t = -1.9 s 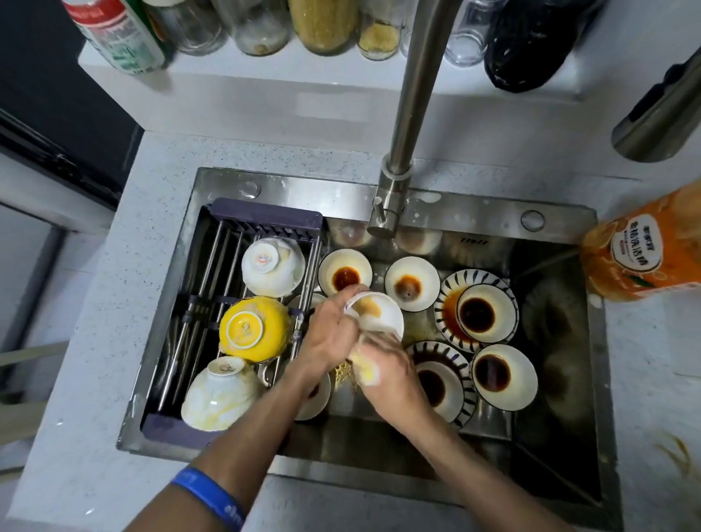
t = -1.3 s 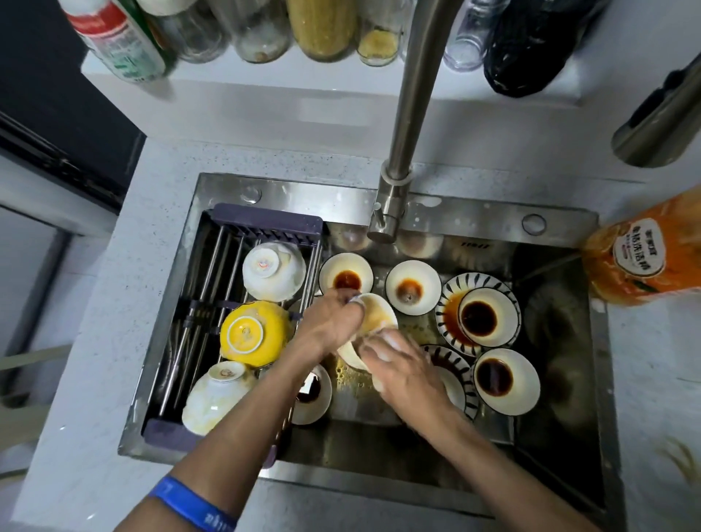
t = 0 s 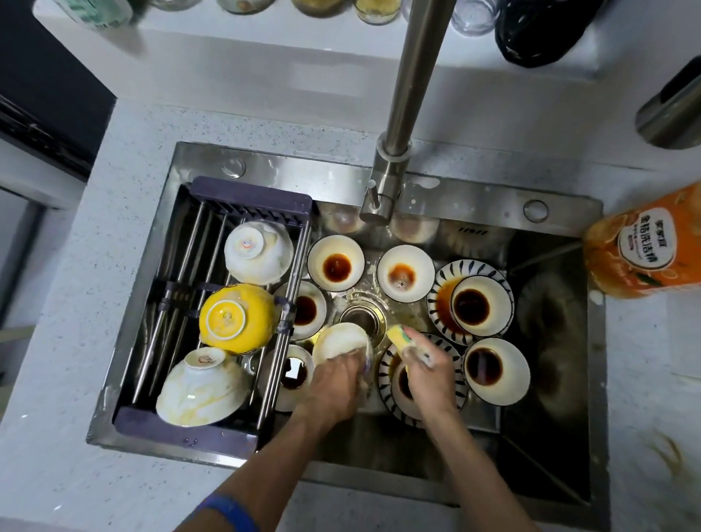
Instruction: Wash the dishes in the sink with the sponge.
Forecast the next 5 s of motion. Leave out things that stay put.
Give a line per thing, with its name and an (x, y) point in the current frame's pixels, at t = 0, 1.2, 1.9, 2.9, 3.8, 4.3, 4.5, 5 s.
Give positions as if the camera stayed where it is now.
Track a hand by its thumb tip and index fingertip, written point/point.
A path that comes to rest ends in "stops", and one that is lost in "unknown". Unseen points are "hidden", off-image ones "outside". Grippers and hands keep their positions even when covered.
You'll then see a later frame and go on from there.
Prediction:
yellow sponge: (404, 341) (452, 355) (388, 289) (381, 329) (416, 336) (383, 292) (414, 324) (425, 323)
small white bowl: (342, 350) (352, 375) stops
small dark-rimmed white bowl: (405, 273) (418, 282) (393, 287) (394, 279) (399, 288) (410, 284) (403, 285) (427, 280)
left hand: (357, 372)/(359, 351) (365, 297)/(405, 261) (366, 286)/(373, 258) (367, 279)/(383, 250) (360, 281)/(382, 288) (390, 310)/(388, 290) (397, 322)/(406, 304) (358, 296)/(360, 299)
right hand: (404, 348)/(403, 321) (459, 354)/(462, 341) (380, 309)/(372, 293) (378, 337)/(366, 312) (387, 315)/(390, 294) (386, 300)/(373, 275) (411, 332)/(406, 303) (417, 335)/(423, 305)

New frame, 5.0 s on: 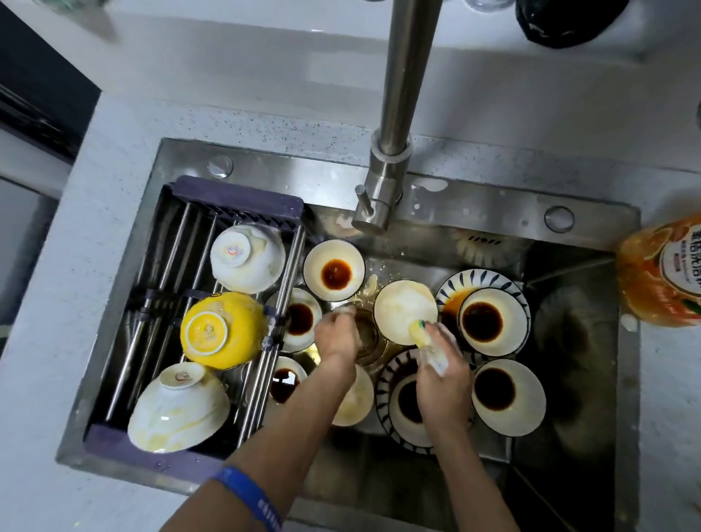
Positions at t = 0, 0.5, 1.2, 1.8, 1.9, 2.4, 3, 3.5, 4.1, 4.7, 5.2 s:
yellow sponge: (427, 342) (431, 367) (402, 333) (367, 320) (376, 314) (370, 332) (367, 330) (426, 338) (391, 309) (389, 342) (393, 374)
small dark-rimmed white bowl: (334, 270) (346, 272) (358, 301) (381, 302) (377, 301) (380, 287) (368, 288) (375, 320) (330, 288) (351, 275) (351, 275)
left hand: (355, 308)/(358, 311) (335, 297)/(316, 272) (337, 294)/(337, 268) (358, 282)/(374, 279) (355, 280)/(371, 276) (354, 294)/(366, 263) (347, 290)/(363, 260) (351, 286)/(368, 295) (354, 310)/(354, 300) (317, 336)/(322, 335) (294, 332)/(313, 330)
right hand: (418, 355)/(425, 322) (426, 374)/(433, 345) (383, 346)/(387, 328) (370, 326)/(359, 301) (371, 324)/(368, 300) (369, 355)/(348, 323) (366, 342)/(345, 324) (396, 312)/(407, 301) (385, 322)/(381, 286) (381, 348)/(385, 319) (388, 377)/(394, 350)

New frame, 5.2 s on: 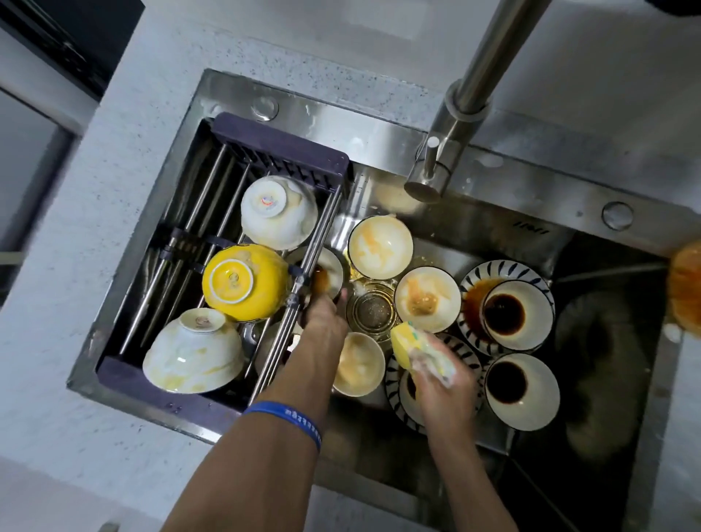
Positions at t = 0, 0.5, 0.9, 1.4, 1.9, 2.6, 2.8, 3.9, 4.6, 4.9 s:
yellow sponge: (417, 351) (451, 368) (448, 380) (389, 317) (379, 322) (383, 320) (371, 334) (394, 314) (412, 377) (413, 377)
small blue-striped bowl: (320, 275) (356, 307) (379, 303) (405, 305) (395, 297) (392, 307) (399, 283) (367, 307) (333, 290) (333, 290)
small white bowl: (291, 347) (291, 347) (291, 347) (291, 347) (291, 347) (291, 347) (291, 347) (291, 347) (297, 351) (306, 347)
left hand: (314, 297)/(330, 298) (347, 332)/(329, 283) (353, 331)/(363, 274) (372, 279)/(381, 267) (365, 257)/(377, 249) (370, 274)/(395, 245) (377, 276)/(394, 244) (375, 330)/(381, 316) (318, 353)/(317, 336) (320, 339)/(319, 339)
right hand: (411, 353)/(421, 327) (446, 364)/(461, 337) (425, 393)/(446, 373) (377, 322)/(369, 328) (372, 378)/(358, 346) (383, 362)/(361, 327) (379, 343)/(361, 318) (388, 335)/(379, 289) (406, 385)/(406, 354) (408, 381)/(407, 353)

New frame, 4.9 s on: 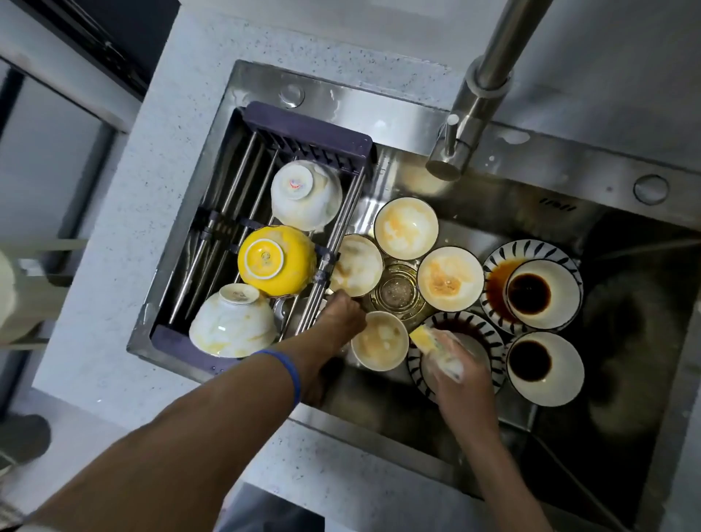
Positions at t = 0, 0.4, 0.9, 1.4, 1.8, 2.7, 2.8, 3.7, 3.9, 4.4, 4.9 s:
yellow sponge: (434, 349) (430, 351) (458, 358) (462, 363) (411, 317) (406, 317) (391, 336) (458, 341) (426, 306) (483, 352) (517, 384)
small white bowl: (332, 321) (342, 339) (395, 299) (416, 296) (416, 298) (408, 289) (402, 296) (412, 334) (390, 333) (328, 322) (327, 325)
small dark-rimmed white bowl: (466, 358) (466, 358) (466, 358) (466, 358) (466, 358) (466, 358) (466, 358) (466, 358) (466, 358) (466, 358) (489, 369)
left hand: (345, 314)/(344, 315) (354, 305)/(364, 296) (378, 295)/(384, 268) (389, 299)/(393, 249) (391, 272)/(403, 263) (386, 271)/(403, 255) (378, 276)/(397, 258) (406, 322)/(409, 309) (392, 350)/(393, 332) (358, 335)/(357, 310) (436, 352)/(434, 321)
right hand: (429, 353)/(429, 327) (424, 360)/(428, 331) (456, 363)/(461, 337) (445, 378)/(458, 354) (411, 336)/(394, 326) (385, 351)/(377, 318) (382, 349)/(374, 322) (437, 305)/(438, 293) (422, 320)/(415, 290) (481, 356)/(488, 330) (521, 381)/(526, 357)

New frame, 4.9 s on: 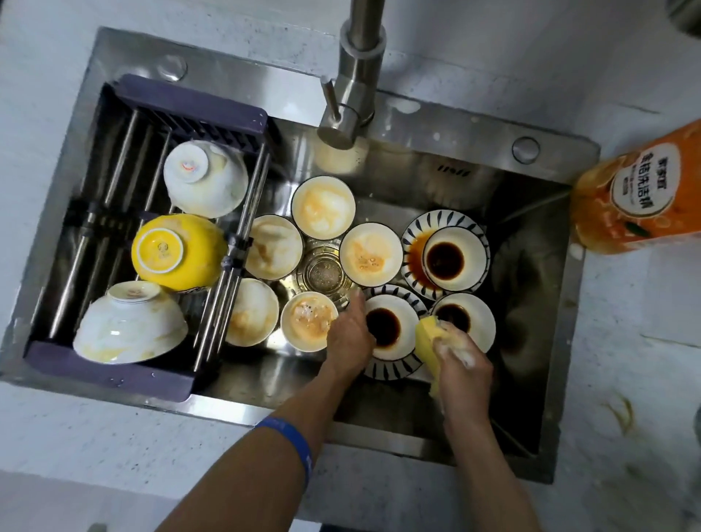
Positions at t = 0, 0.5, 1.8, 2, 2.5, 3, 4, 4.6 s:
yellow sponge: (435, 343) (448, 352) (321, 303) (340, 283) (333, 289) (362, 289) (401, 327) (428, 331)
small dark-rimmed white bowl: (389, 327) (471, 331) hidden hidden hidden hidden (271, 231) (318, 250)
left hand: (365, 328)/(361, 298) (360, 324)/(398, 285) (306, 220)/(317, 217) (313, 228)/(328, 198) (314, 235)/(341, 210) (292, 224)/(327, 242) (297, 293)/(333, 248) (367, 342)/(364, 308)
right hand: (438, 340)/(440, 318) (453, 350)/(456, 324) (319, 342)/(291, 286) (328, 327)/(301, 286) (333, 340)/(306, 290) (302, 310)/(327, 257) (389, 330)/(398, 304) (422, 337)/(428, 314)

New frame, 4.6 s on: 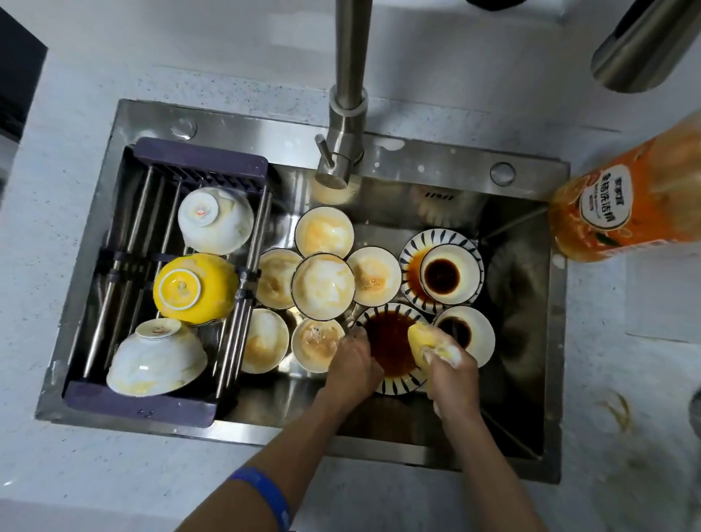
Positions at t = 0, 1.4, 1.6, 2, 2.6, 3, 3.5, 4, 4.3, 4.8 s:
yellow sponge: (429, 344) (401, 351) (370, 334) (360, 335) (365, 298) (360, 327) (371, 333) (399, 296) (372, 346) (437, 333)
blue-striped shallow dish: (392, 347) (382, 358) (382, 351) (387, 345) (373, 325) (380, 323) (380, 318) (379, 316) (368, 312) (401, 317)
left hand: (373, 359)/(368, 326) (364, 345)/(359, 320) (335, 320)/(344, 317) (327, 302)/(337, 303) (320, 289)/(330, 291) (325, 285)/(334, 284) (330, 283)/(335, 279) (328, 281)/(336, 273) (324, 279)/(332, 280) (373, 297)/(362, 286)
right hand: (423, 351)/(427, 328) (383, 358)/(395, 336) (354, 358)/(356, 318) (375, 350)/(360, 298) (372, 336)/(359, 284) (368, 334)/(348, 289) (364, 342)/(347, 312) (388, 326)/(373, 288) (366, 366)/(350, 320) (409, 335)/(417, 299)

